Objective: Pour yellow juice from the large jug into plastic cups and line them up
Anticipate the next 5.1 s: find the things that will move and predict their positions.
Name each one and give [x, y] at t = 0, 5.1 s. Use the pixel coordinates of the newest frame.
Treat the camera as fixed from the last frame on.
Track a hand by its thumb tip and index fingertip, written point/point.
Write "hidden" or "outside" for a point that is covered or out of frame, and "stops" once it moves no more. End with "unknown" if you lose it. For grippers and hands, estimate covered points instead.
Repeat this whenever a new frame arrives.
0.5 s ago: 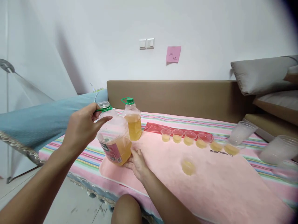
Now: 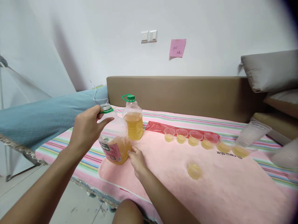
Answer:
small clear plastic cup of juice: [194, 169] [159, 131]
right hand: [127, 151]/[125, 145] [157, 131]/[160, 122]

